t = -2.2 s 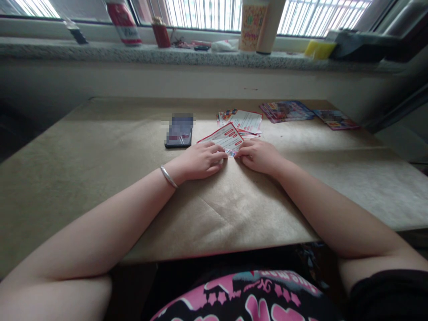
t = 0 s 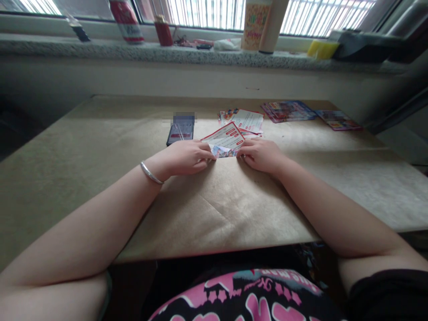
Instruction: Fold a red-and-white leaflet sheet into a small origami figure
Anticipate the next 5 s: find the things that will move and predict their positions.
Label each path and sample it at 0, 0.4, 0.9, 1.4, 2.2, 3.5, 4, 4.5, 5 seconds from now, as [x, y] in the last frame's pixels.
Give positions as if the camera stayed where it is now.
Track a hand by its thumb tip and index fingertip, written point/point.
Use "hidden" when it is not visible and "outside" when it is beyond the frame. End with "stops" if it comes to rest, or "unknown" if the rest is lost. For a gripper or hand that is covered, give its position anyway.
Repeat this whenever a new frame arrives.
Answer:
red-and-white leaflet sheet: [225, 142] [226, 142] [227, 142] [227, 143] [232, 157] [229, 153] [228, 153] [232, 151] [235, 152]
left hand: [205, 161]/[216, 161] [201, 160]/[212, 162] [196, 159]/[207, 164] [207, 159]/[216, 156] [219, 167]/[227, 157] [221, 166]/[225, 155] [221, 174]/[224, 150] [222, 168]/[222, 159] [222, 167]/[229, 161]
right hand: [245, 155]/[238, 158] [255, 153]/[246, 157] [262, 151]/[256, 156] [262, 150]/[259, 156] [257, 148]/[245, 145] [249, 156]/[241, 155] [247, 159]/[238, 159] [241, 165]/[239, 167] [240, 164]/[240, 166]

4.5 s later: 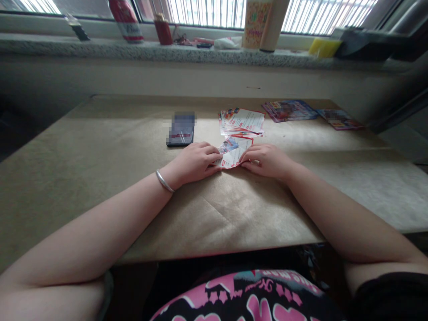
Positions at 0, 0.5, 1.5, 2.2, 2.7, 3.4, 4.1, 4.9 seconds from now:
red-and-white leaflet sheet: [233, 152] [236, 152] [238, 153] [242, 153] [243, 153] [239, 153] stops
left hand: [223, 169]/[223, 160] [224, 167]/[231, 161] [220, 164]/[227, 155] [221, 168]/[232, 161] [221, 167]/[232, 160] [222, 165]/[230, 161] [223, 164]/[229, 161] [225, 170]/[235, 161]
right hand: [243, 165]/[240, 167] [242, 164]/[241, 167] [244, 156]/[246, 157] [249, 156]/[252, 157] [251, 150]/[249, 147] [241, 155]/[244, 157] [241, 154]/[245, 157] [237, 153]/[240, 153]

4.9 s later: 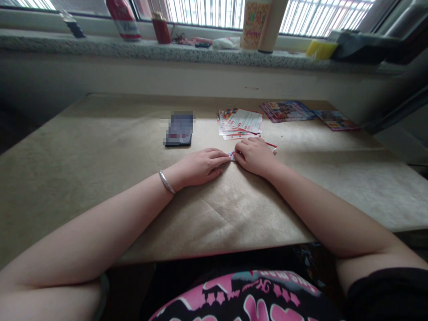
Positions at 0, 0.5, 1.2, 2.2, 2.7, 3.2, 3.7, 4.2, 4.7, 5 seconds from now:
red-and-white leaflet sheet: [236, 155] [238, 154] [237, 155] [236, 154] [236, 154] [234, 153] [238, 152] [234, 151] [239, 147] [239, 146]
left hand: [223, 171]/[233, 161] [223, 168]/[230, 161] [223, 167]/[230, 161] [215, 163]/[220, 163] [210, 161]/[214, 162] [225, 169]/[232, 161] [224, 169]/[230, 162] stops
right hand: [235, 153]/[238, 154] [237, 154]/[241, 157] [237, 154]/[241, 156] [237, 154]/[241, 156] [237, 155]/[242, 156] [234, 153]/[237, 155] [240, 153]/[243, 155] [238, 151]/[238, 152] [238, 158]/[232, 159] [238, 158]/[229, 160]

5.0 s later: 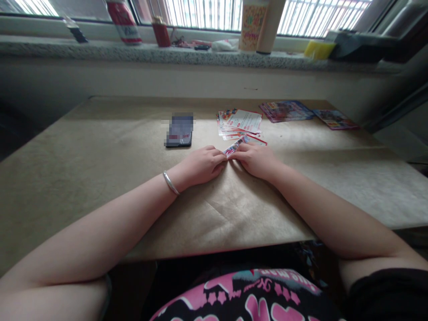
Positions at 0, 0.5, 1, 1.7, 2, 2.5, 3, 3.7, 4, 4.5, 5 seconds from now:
right hand: [237, 158]/[228, 159] [241, 158]/[234, 161] [248, 158]/[241, 162] [251, 152]/[244, 158] [257, 152]/[251, 155] [265, 150]/[259, 154] [252, 147]/[247, 147] [239, 159]/[235, 161] stops

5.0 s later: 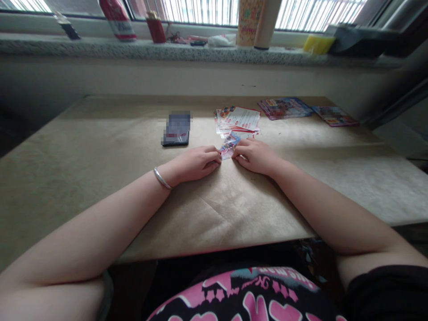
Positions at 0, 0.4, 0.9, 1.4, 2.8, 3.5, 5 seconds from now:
red-and-white leaflet sheet: [233, 144] [233, 145] [233, 144] [234, 145] [238, 145] [239, 146] [229, 159]
left hand: [218, 164]/[221, 166] [217, 164]/[218, 167] [214, 165]/[216, 169] [212, 163]/[216, 165] [216, 162]/[214, 168] [214, 161]/[216, 165] [222, 168]/[222, 140]
right hand: [237, 157]/[233, 159] [238, 157]/[233, 160] [238, 157]/[234, 160] [238, 158]/[233, 160] [260, 149]/[251, 154] [262, 142]/[259, 145] [238, 166]/[236, 153]

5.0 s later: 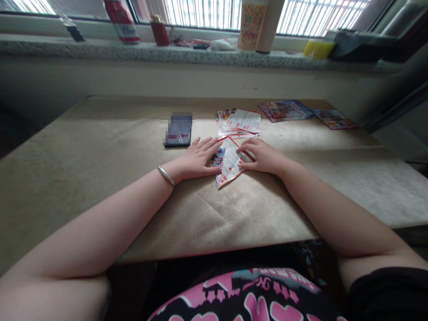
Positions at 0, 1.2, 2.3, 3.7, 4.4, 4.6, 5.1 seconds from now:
left hand: [223, 169]/[223, 142] [222, 166]/[225, 148] [212, 170]/[213, 155] [218, 161]/[217, 146] [225, 174]/[235, 165] [225, 176]/[236, 172] [226, 175]/[237, 175]
right hand: [239, 167]/[236, 155] [238, 172]/[228, 153] [237, 174]/[230, 163] [239, 161]/[236, 164] [247, 155]/[243, 158] [246, 159]/[244, 161] [242, 161]/[240, 162]

